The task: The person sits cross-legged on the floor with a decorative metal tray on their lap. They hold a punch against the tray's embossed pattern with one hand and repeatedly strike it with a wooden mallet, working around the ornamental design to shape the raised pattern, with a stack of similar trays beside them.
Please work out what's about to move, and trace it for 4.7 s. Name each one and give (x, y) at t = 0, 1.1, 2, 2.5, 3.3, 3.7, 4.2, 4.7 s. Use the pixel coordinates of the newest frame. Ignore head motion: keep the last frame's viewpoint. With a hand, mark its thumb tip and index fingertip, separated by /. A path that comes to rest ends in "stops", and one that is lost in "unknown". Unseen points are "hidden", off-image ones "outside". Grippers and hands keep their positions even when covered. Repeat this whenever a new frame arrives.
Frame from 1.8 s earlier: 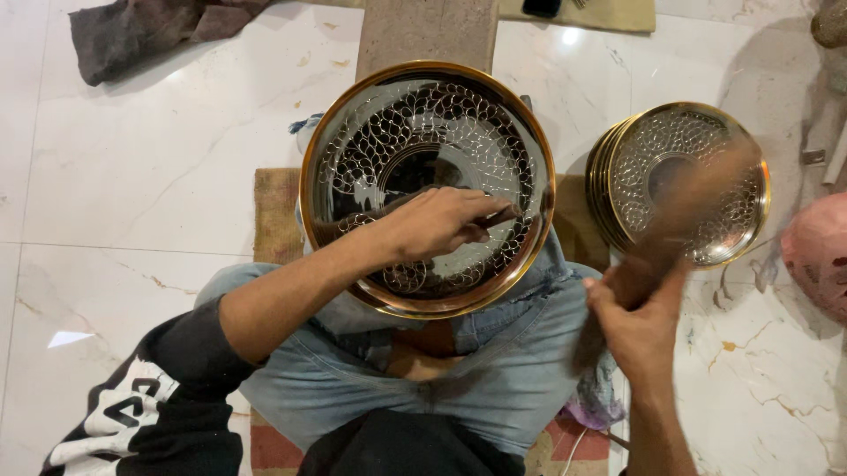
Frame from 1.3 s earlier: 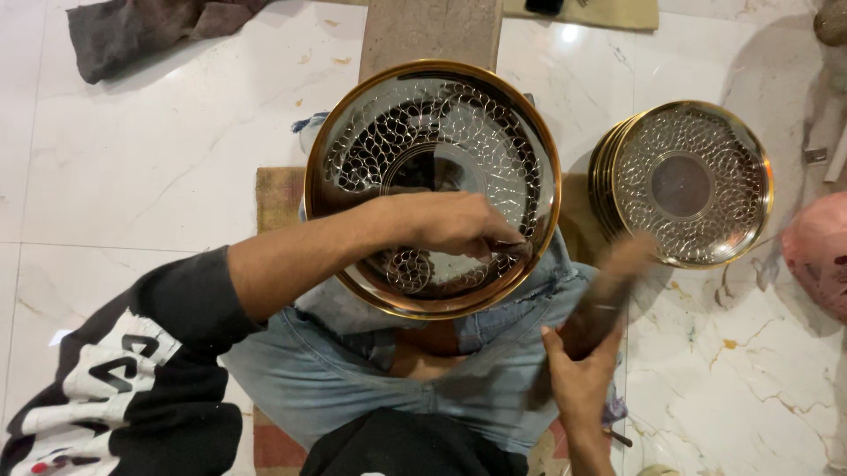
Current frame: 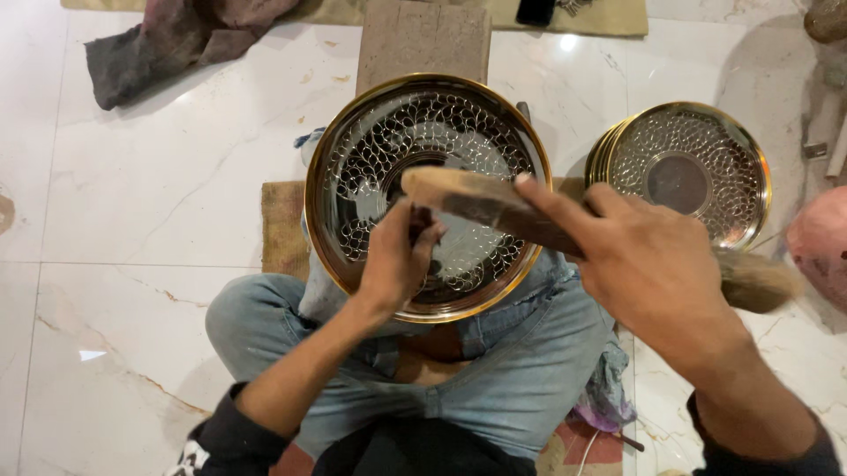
wooden mallet: (589, 235) (590, 343) (588, 222) (576, 217) (584, 285) (568, 344) (594, 228) (549, 222)
small metal punch: (420, 222) (505, 269) (447, 220) (418, 215) (488, 242) (500, 274) (461, 230) (422, 236)
left hand: (445, 230)/(436, 211) (479, 280)/(516, 270) (455, 238)/(455, 215) (440, 225)/(428, 202) (480, 261)/(506, 238) (474, 283)/(510, 276) (462, 256)/(471, 225) (441, 248)/(427, 230)
right hand: (572, 242)/(537, 170) (539, 349)/(589, 324) (564, 238)/(546, 161) (570, 238)/(539, 161) (564, 300)/(607, 237) (536, 352)/(581, 325) (573, 277)/(584, 205) (537, 238)/(484, 162)

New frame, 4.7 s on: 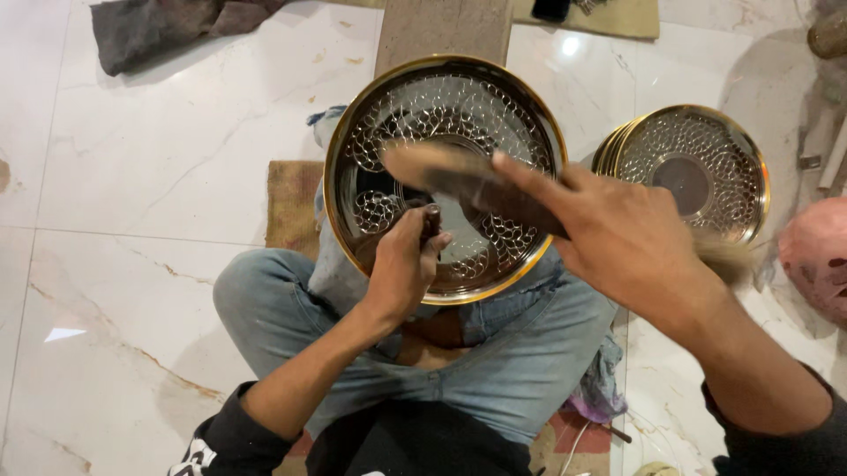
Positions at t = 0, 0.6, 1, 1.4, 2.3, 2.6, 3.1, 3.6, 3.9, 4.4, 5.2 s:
wooden mallet: (562, 212) (641, 181) (588, 266) (574, 339) (565, 207) (586, 244) (569, 241) (598, 255) (603, 238) (588, 335) (593, 264)
small metal punch: (430, 222) (463, 214) (484, 229) (499, 271) (442, 226) (416, 235) (410, 228) (473, 223) (481, 225) (512, 267) (475, 237)
left hand: (448, 235)/(435, 217) (467, 235)/(471, 198) (476, 251)/(496, 220) (475, 284)/(514, 272) (445, 246)/(447, 224) (426, 241)/(422, 222) (436, 234)/(420, 214) (479, 244)/(483, 202) (477, 247)/(490, 217) (494, 283)/(532, 267) (467, 258)/(487, 229)
right hand: (548, 227)/(502, 149) (582, 225)/(636, 150) (564, 282)/(602, 217) (540, 344)/(594, 321) (573, 253)/(542, 183) (568, 258)/(514, 185) (533, 266)/(591, 220) (573, 283)/(623, 220) (586, 260)/(598, 185) (566, 346)/(604, 304) (581, 289)/(581, 212)

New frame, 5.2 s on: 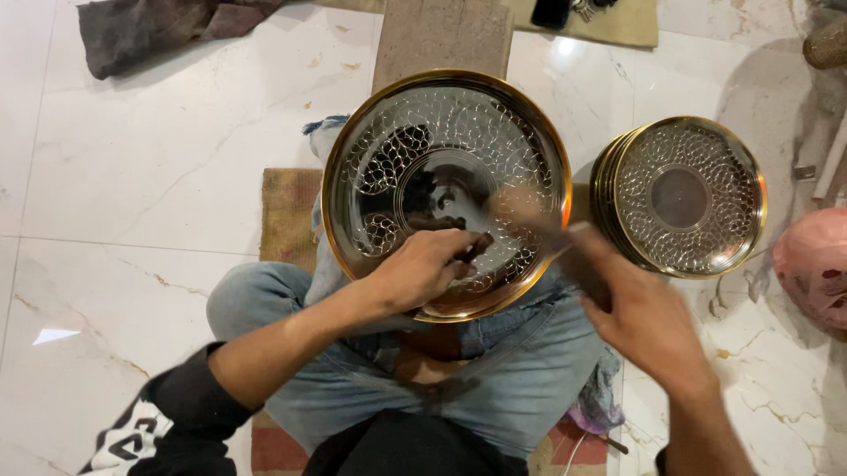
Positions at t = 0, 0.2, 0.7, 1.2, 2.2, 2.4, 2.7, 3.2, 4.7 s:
wooden mallet: (593, 278) (614, 262) (588, 237) (603, 278) (557, 358) (579, 317) (570, 231) (585, 300) (574, 337)
small metal punch: (474, 249) (446, 247) (475, 243) (491, 257) (488, 284) (470, 263) (435, 251) (485, 270) (480, 276)
left hand: (465, 270)/(486, 240) (455, 263)/(452, 235) (477, 268)/(481, 231) (484, 279)/(506, 246) (471, 297)/(504, 278) (462, 284)/(487, 256) (445, 269)/(443, 243) (474, 290)/(499, 255) (461, 294)/(490, 272)
right hand: (581, 302)/(581, 225) (595, 278)/(537, 208) (568, 267)/(602, 179) (576, 303)/(611, 236) (543, 372)/(577, 323) (566, 328)/(574, 272) (557, 260)/(577, 174) (559, 323)/(602, 252) (541, 345)/(577, 309)

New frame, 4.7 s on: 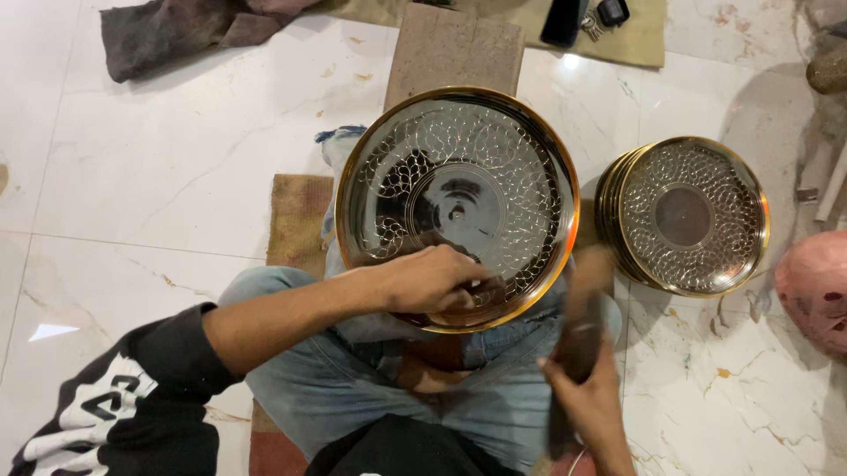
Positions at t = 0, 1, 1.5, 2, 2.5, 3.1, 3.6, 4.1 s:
wooden mallet: (576, 350) (566, 241) (538, 341) (574, 362) (639, 225) (528, 217) (583, 245) (576, 267)
small metal punch: (484, 287) (388, 236) (335, 217) (391, 247) (448, 248) (404, 251) (422, 248) (440, 250)
left hand: (465, 304)/(495, 283) (412, 236)/(398, 224) (349, 215)/(336, 201) (415, 261)/(404, 222) (447, 272)/(459, 238) (417, 264)/(406, 239) (435, 266)/(425, 233) (443, 269)/(452, 237)
right hand: (542, 358)/(579, 322) (543, 264)/(589, 205) (522, 341)/(480, 282) (557, 356)/(513, 292) (582, 249)/(657, 193) (530, 240)/(468, 165) (548, 235)/(496, 181) (555, 284)/(535, 223)

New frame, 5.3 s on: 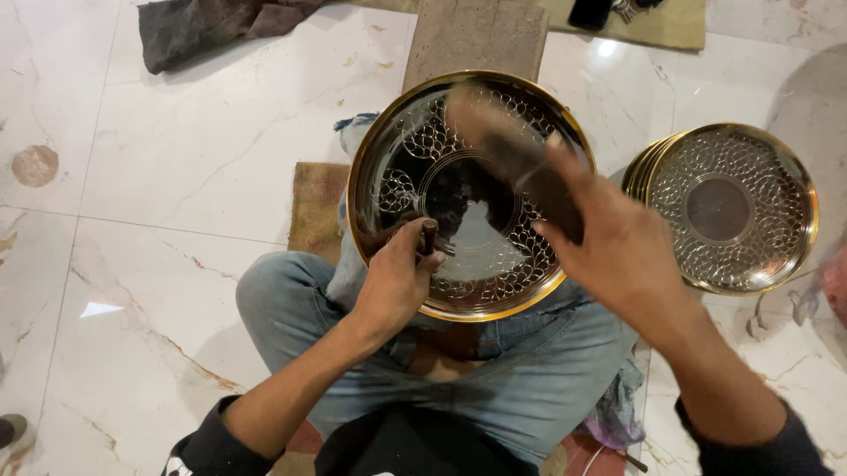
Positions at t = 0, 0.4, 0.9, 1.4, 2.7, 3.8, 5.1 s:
wooden mallet: (556, 198) (591, 245) (631, 245) (588, 303) (567, 316) (584, 230) (589, 297)
small metal punch: (426, 238) (436, 244) (454, 245) (473, 258) (467, 256) (411, 242) (460, 251)
left hand: (436, 255)/(430, 218) (439, 258)/(442, 223) (455, 266)/(466, 236) (462, 283)/(484, 255) (457, 276)/(484, 248) (422, 257)/(414, 236) (449, 274)/(471, 247)
right hand: (539, 225)/(553, 138) (571, 248)/(509, 190) (576, 267)/(639, 212) (553, 316)/(605, 264) (549, 334)/(565, 271) (559, 235)/(502, 179) (547, 312)/(612, 259)

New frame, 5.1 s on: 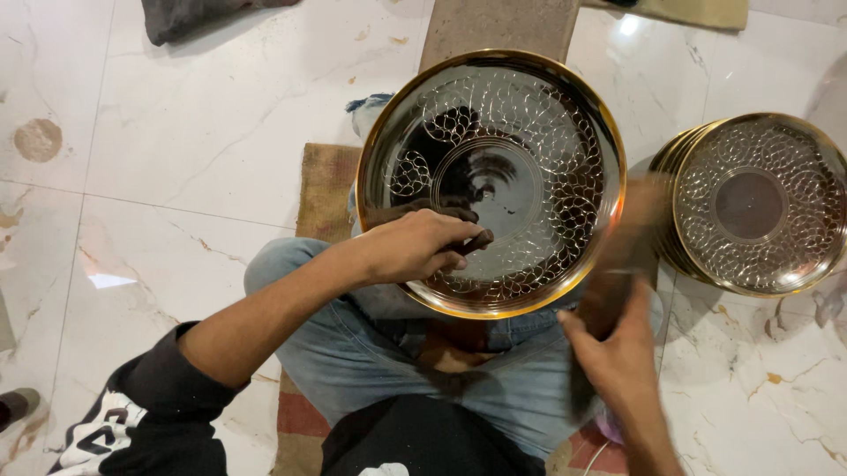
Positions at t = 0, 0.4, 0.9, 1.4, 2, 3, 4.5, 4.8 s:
wooden mallet: (607, 294) (575, 250) (572, 299) (563, 291) (603, 321) (586, 292) (580, 210) (597, 224)
small metal punch: (474, 242) (447, 228) (462, 239) (448, 208) (444, 186) (467, 215) (408, 236) (433, 223)
left hand: (461, 265)/(485, 238) (447, 254)/(453, 221) (454, 265)/(471, 235) (454, 229)/(462, 196) (459, 208)/(453, 165) (470, 242)/(483, 197) (432, 241)/(412, 232) (448, 243)/(437, 211)
right hand: (561, 307)/(634, 256) (564, 273)/(569, 192) (555, 321)/(558, 244) (542, 313)/(579, 251) (556, 333)/(627, 298) (553, 316)/(613, 261) (547, 218)/(477, 165) (571, 230)/(523, 154)

